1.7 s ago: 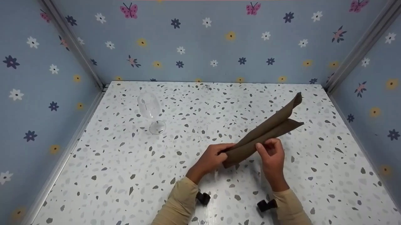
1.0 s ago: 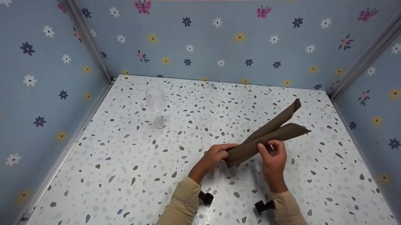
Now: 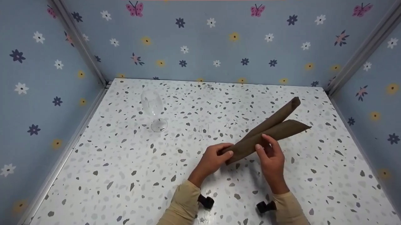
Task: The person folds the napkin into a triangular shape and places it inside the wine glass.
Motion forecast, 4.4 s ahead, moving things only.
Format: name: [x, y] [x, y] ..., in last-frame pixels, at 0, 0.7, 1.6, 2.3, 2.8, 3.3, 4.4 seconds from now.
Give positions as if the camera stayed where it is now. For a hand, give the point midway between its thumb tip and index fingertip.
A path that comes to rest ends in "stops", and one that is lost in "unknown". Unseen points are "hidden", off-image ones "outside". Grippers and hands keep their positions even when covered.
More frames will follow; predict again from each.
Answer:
brown cloth napkin: [266, 134] [266, 134] [255, 124] [256, 120] [255, 120] stops
right hand: [255, 138] [254, 135] [246, 121] [244, 122] [241, 123] [240, 123] [236, 124]

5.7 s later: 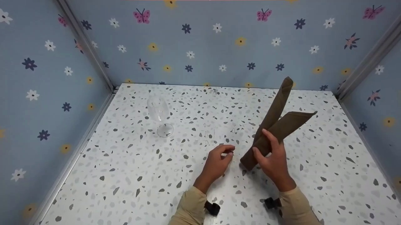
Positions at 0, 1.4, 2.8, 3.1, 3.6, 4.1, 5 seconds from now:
left hand: [229, 147] [208, 138] [170, 131] [163, 130] [157, 123] [156, 116] [153, 106]

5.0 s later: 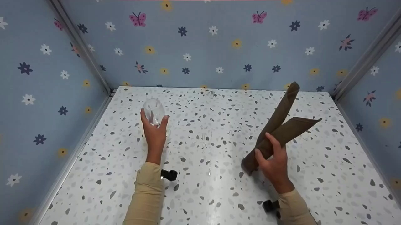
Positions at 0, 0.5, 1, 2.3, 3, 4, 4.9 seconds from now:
clear wine glass: [155, 116] [155, 115] [156, 116] [170, 118] [178, 119] [188, 120] [198, 121]
left hand: [150, 109] [148, 107] [149, 107] [164, 110] [172, 112] [183, 113] [193, 114]

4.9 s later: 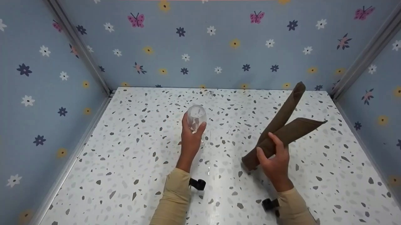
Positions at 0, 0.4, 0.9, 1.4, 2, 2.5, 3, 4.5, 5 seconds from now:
clear wine glass: [197, 121] [202, 121] [206, 121] [211, 122] [218, 123] [222, 124] [226, 125] [231, 126] [231, 126]
left hand: [192, 114] [197, 114] [201, 115] [207, 116] [214, 117] [218, 118] [223, 119] [227, 120] [227, 121]

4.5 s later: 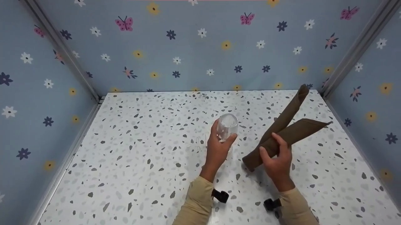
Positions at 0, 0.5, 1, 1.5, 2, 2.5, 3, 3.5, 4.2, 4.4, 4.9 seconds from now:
brown cloth napkin: [283, 131] [283, 131] [287, 129] [292, 126] [293, 122] [295, 119] [298, 115] [300, 111] [301, 104] [300, 102] [298, 98]
right hand: [262, 138] [262, 137] [265, 134] [269, 130] [270, 126] [273, 123] [276, 119] [277, 115] [277, 106] [276, 105] [274, 101]

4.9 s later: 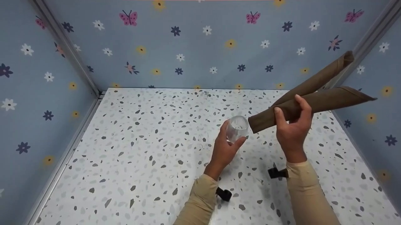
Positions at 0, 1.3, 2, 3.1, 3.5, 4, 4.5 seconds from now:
brown cloth napkin: [305, 98] [295, 93] [289, 91] [279, 90] [275, 89] [274, 91] [271, 92]
right hand: [281, 100] [271, 95] [265, 97] [248, 104] [246, 103] [244, 102] [242, 105]

